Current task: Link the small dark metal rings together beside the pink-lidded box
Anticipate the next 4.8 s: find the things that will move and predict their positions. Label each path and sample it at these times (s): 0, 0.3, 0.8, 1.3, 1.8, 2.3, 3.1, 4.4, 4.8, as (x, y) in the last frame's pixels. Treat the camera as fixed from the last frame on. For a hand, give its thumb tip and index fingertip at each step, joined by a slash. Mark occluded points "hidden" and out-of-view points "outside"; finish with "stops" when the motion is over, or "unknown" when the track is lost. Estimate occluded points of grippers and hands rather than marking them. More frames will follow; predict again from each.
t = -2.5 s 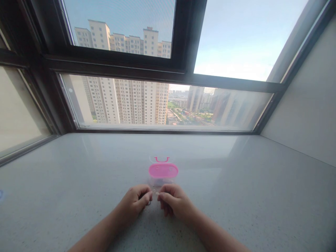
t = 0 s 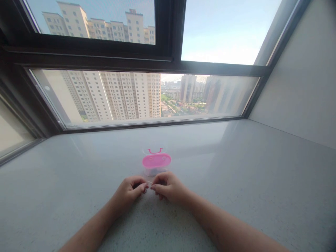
right hand: (152, 187)/(153, 190) (151, 188)/(153, 190) (151, 187)/(153, 190) (153, 188)/(154, 190) (152, 188)/(155, 189) (154, 188)/(155, 189) (154, 189)/(153, 191) (159, 189)/(154, 190) (160, 190)/(155, 191)

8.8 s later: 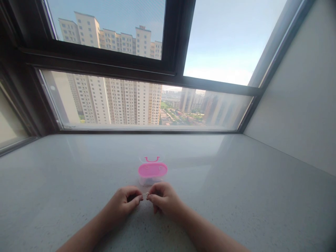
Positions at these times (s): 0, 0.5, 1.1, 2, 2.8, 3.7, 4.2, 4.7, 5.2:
left hand: (142, 196)/(141, 205) (142, 197)/(141, 205) (142, 196)/(142, 205) (141, 191)/(141, 198) stops

